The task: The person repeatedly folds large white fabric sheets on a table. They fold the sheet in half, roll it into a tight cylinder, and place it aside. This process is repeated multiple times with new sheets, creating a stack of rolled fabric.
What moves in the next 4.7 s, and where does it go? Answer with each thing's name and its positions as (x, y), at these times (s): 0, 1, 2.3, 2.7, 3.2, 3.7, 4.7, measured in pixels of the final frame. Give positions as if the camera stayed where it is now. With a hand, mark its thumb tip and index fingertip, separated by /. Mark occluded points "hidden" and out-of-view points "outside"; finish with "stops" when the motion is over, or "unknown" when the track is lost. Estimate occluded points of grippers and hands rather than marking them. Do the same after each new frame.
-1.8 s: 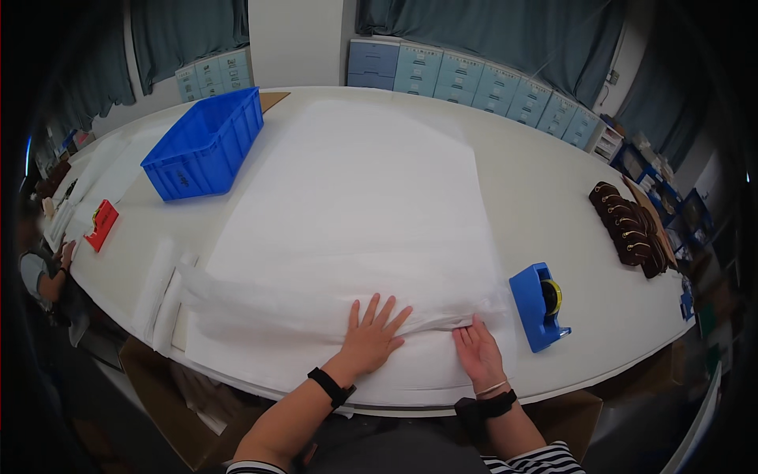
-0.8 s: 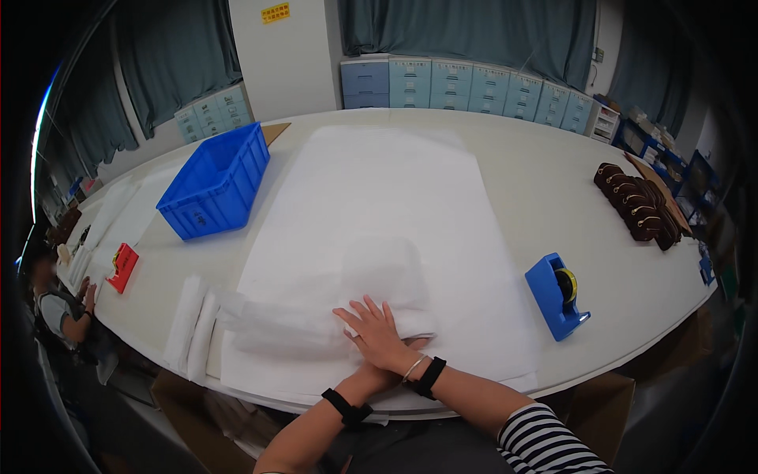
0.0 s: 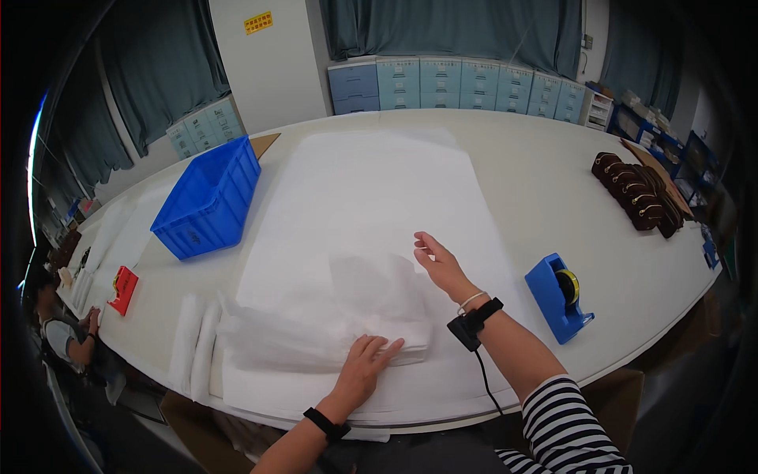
white fabric sheet: (334, 322) (318, 329) (336, 319) (366, 312) (366, 318) (367, 318) (380, 364)
left hand: (380, 363)/(401, 341) (377, 372)/(398, 354) (278, 327)/(261, 318) (360, 345)/(344, 318) (359, 348)/(356, 331) (354, 362)/(361, 333) (371, 396)/(373, 380)
right hand: (414, 252)/(411, 242) (350, 319)/(343, 290) (331, 356)/(303, 340) (339, 368)/(333, 353) (353, 378)/(337, 370) (378, 373)/(362, 340) (395, 387)/(389, 366)

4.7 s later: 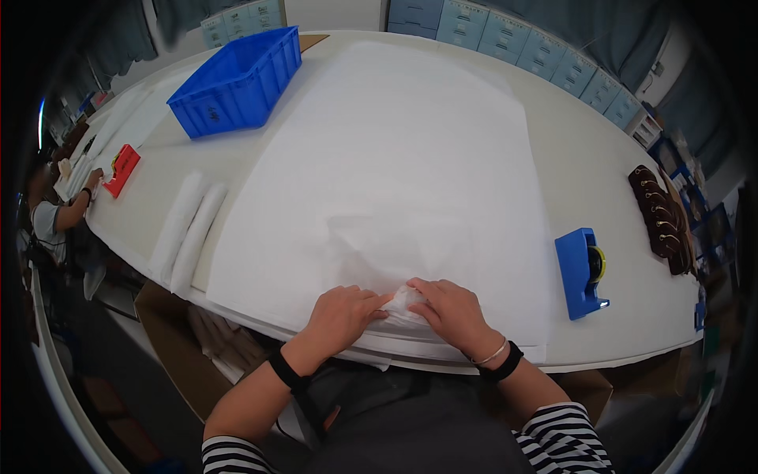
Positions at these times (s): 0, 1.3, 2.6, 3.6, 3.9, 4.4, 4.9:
white fabric sheet: (399, 282) (404, 264) (406, 231) (501, 318) (483, 305) (482, 306) (494, 306)
left hand: (378, 317)/(386, 299) (392, 289)/(398, 254) (399, 262)/(401, 222) (459, 354)/(454, 343) (466, 340)/(459, 333) (466, 335)/(461, 328) (485, 333)/(477, 329)
right hand: (409, 312)/(410, 287) (401, 283)/(405, 258) (397, 257)/(403, 218) (556, 270)/(551, 274) (604, 287)/(599, 286) (597, 295)/(593, 294) (604, 314)/(604, 316)

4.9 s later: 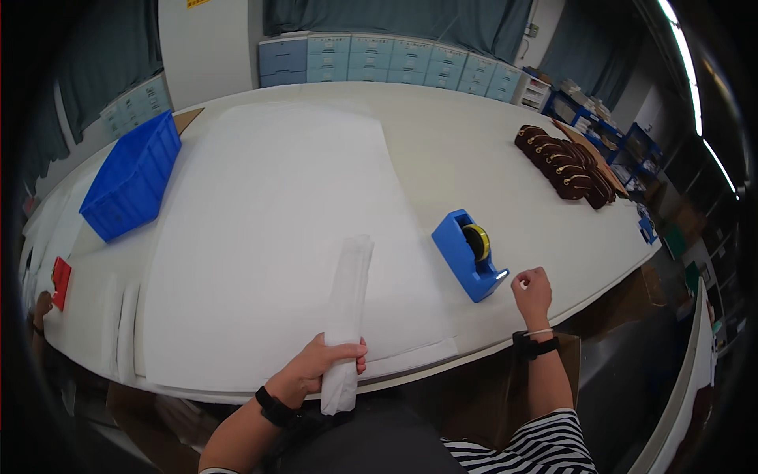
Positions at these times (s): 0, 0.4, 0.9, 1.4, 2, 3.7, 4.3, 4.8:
white fabric sheet: (347, 322) (342, 317) (333, 317) (332, 327) (327, 330) (138, 329) stops
white fabric sheet: (284, 237) (284, 237) (284, 237) (284, 237) (284, 237) (278, 235) (277, 238) (263, 227)
left hand: (367, 347)/(364, 346) (360, 347)/(358, 344) (347, 352)/(346, 343) (343, 369)/(347, 344) (334, 384)/(299, 322) (308, 376)/(299, 348) (318, 372)/(310, 362) (303, 334)/(305, 321)
right hand: (516, 281)/(518, 282) (359, 341)/(363, 336) (339, 337)/(350, 332) (329, 346)/(341, 341) (299, 310)/(309, 289) (306, 321)/(303, 318) (305, 323)/(302, 317) (359, 317)/(345, 307)

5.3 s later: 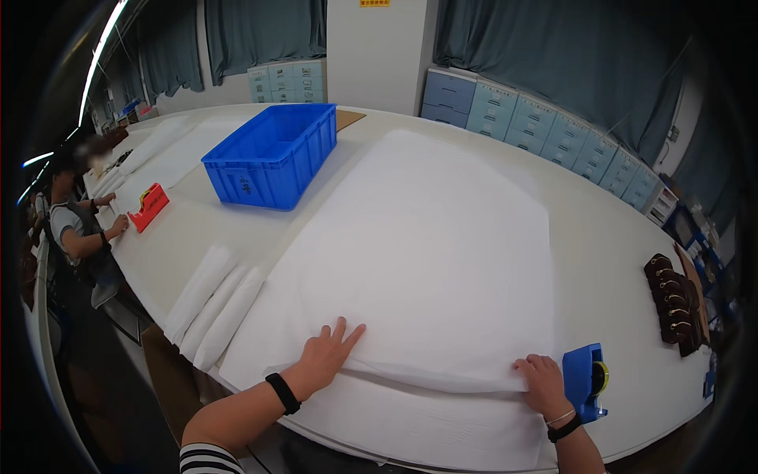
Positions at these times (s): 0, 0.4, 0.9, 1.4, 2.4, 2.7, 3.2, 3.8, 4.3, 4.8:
white fabric sheet: (426, 261) (446, 246) (441, 244) (444, 241) (436, 230) (439, 234) (413, 299) (410, 319) (407, 343) (406, 346)
left hand: (329, 352)/(359, 323) (335, 299)/(342, 279) (324, 284)/(335, 262) (315, 266)/(326, 249) (322, 244)/(345, 221) (326, 240)/(339, 221) (284, 309)/(306, 286) (280, 319)/(293, 303) (281, 347)/(283, 320) (448, 397)/(469, 354)
right hand: (528, 383)/(518, 370) (521, 347)/(517, 320) (533, 337)/(523, 309) (525, 326)/(526, 308) (526, 297)/(514, 271) (525, 291)/(520, 275) (522, 366)/(508, 334) (521, 380)/(515, 352) (513, 387)/(521, 376) (507, 384)/(516, 369)

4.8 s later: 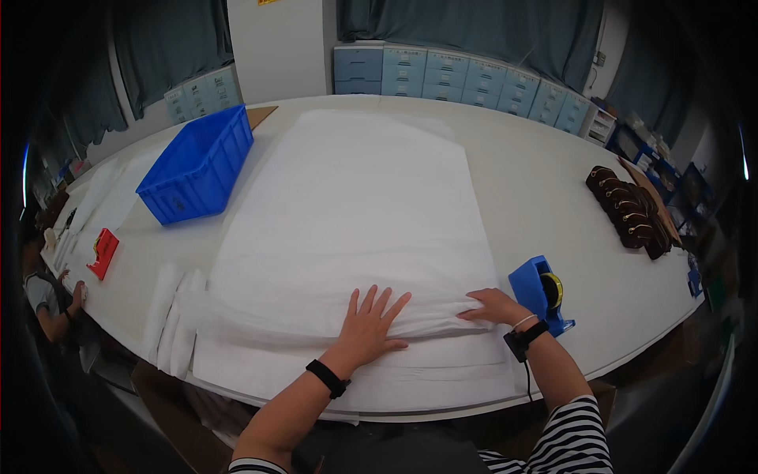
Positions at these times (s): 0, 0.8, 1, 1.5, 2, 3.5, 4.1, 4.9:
white fabric sheet: (349, 306) (342, 299) (307, 293) (301, 300) (304, 300) (339, 311) (344, 302) (366, 334)
left hand: (400, 343)/(405, 297) (417, 331)/(420, 305) (405, 339)/(403, 321) (394, 360)/(393, 343) (242, 321)/(231, 325) (327, 327)/(339, 309) (337, 354)/(341, 320) (364, 368)/(377, 339)
right hand: (459, 318)/(467, 302) (485, 300)/(478, 290) (362, 315)/(369, 276) (332, 329)/(327, 308) (331, 328)/(306, 304) (366, 344)/(348, 321) (359, 363)/(343, 330) (386, 356)/(377, 341)

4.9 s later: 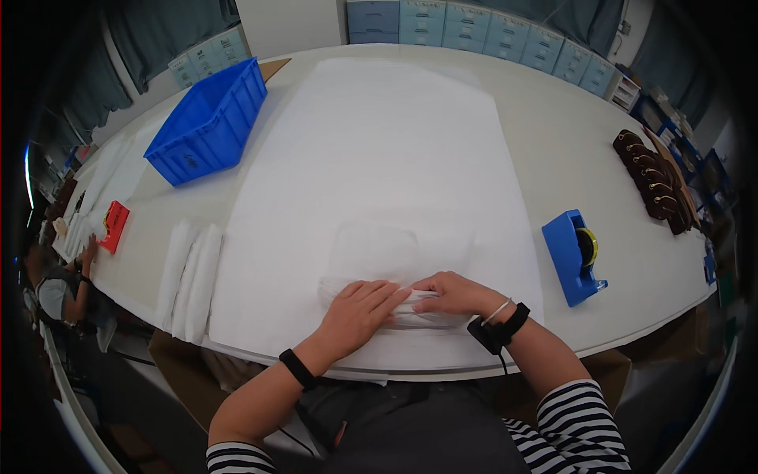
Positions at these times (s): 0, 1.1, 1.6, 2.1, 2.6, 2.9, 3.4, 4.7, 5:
white fabric sheet: (397, 284) (399, 265) (399, 264) (399, 279) (385, 305) (389, 286) (390, 277) (411, 299) (426, 301)
left hand: (394, 322)/(409, 289) (383, 270)/(375, 274) (384, 292)/(383, 250) (371, 305)/(360, 268) (373, 329)/(373, 290) (388, 298)/(376, 279) (397, 304)/(382, 263) (429, 327)/(425, 317) (446, 322)/(440, 316)
right hand: (417, 309)/(407, 292) (401, 291)/(394, 264) (417, 280)/(418, 254) (439, 302)/(446, 273) (400, 321)/(397, 294) (390, 287)/(402, 278) (407, 287)/(412, 261) (598, 289)/(595, 289) (606, 292)/(607, 292)

